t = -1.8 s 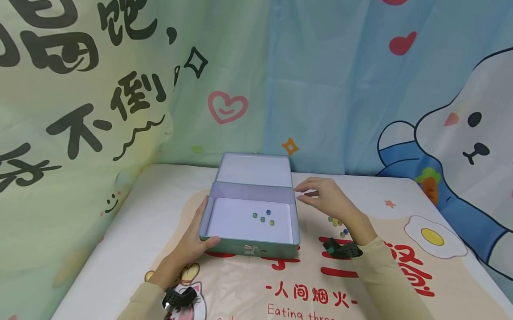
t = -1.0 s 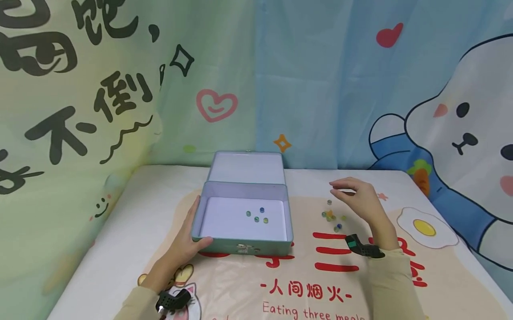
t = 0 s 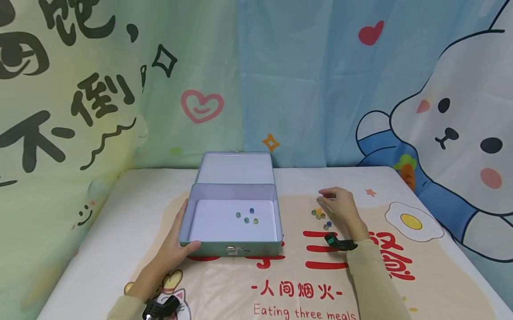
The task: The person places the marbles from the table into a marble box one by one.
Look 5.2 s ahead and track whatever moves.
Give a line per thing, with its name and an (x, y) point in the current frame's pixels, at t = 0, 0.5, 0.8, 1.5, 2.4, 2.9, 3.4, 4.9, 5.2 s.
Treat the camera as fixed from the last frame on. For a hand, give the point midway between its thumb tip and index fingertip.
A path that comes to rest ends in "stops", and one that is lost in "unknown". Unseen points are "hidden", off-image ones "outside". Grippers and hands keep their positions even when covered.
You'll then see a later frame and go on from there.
dark green glass marble: (318, 199) (318, 198) (318, 198) (318, 199) (314, 196) (311, 194) (306, 193) (288, 194) (280, 191)
right hand: (324, 195) (321, 197) (322, 198) (322, 199) (317, 197) (314, 194) (309, 192) (291, 193) (284, 190)

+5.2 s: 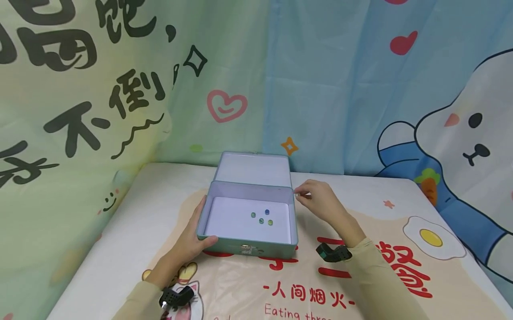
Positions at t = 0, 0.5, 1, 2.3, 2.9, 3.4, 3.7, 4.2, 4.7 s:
dark green glass marble: (297, 195) (284, 187) (269, 187) (253, 201) (255, 207) (256, 208) (256, 208) (266, 213) (266, 213)
right hand: (301, 194) (287, 188) (273, 187) (257, 201) (260, 208) (261, 208) (261, 206) (264, 200) (272, 198)

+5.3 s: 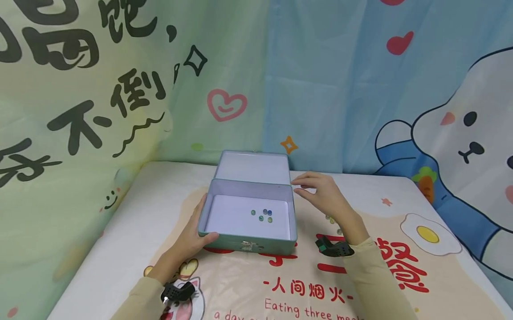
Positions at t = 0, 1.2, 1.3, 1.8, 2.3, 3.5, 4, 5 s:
right hand: (299, 187) (341, 187) (344, 188) (353, 201) (351, 214) (348, 219) stops

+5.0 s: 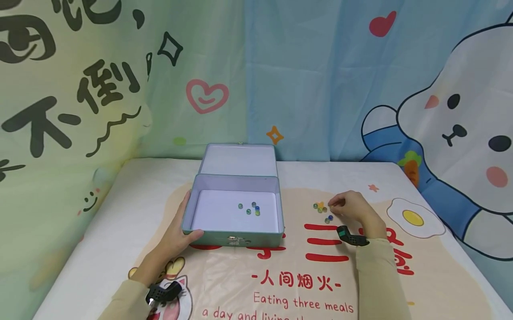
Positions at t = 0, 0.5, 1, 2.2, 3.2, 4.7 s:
yellow-green glass marble: (331, 207) (330, 203) (329, 198) (317, 189) (296, 191) (266, 207)
right hand: (334, 206) (332, 203) (331, 198) (320, 189) (299, 191) (272, 207)

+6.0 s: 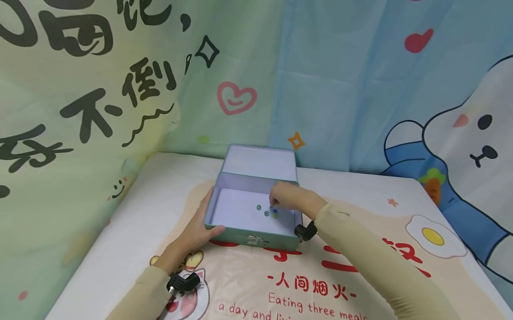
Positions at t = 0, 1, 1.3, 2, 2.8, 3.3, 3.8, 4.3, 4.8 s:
yellow-green glass marble: (273, 205) (262, 199) (260, 201) (261, 202) (265, 204) stops
right hand: (280, 203) (268, 199) (266, 200) (266, 202) (268, 196) (274, 189) (294, 188) (323, 188) (342, 194)

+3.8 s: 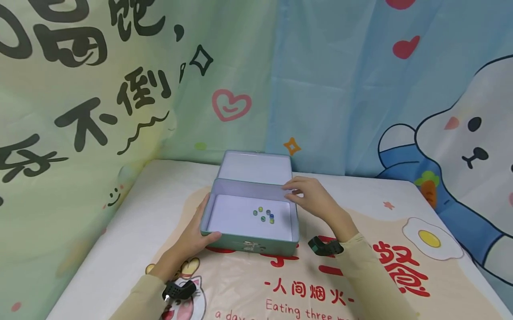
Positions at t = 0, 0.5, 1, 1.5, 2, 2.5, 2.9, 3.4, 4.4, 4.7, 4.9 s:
right hand: (289, 192) (318, 192) (337, 198) (347, 210) (349, 226) (348, 230) stops

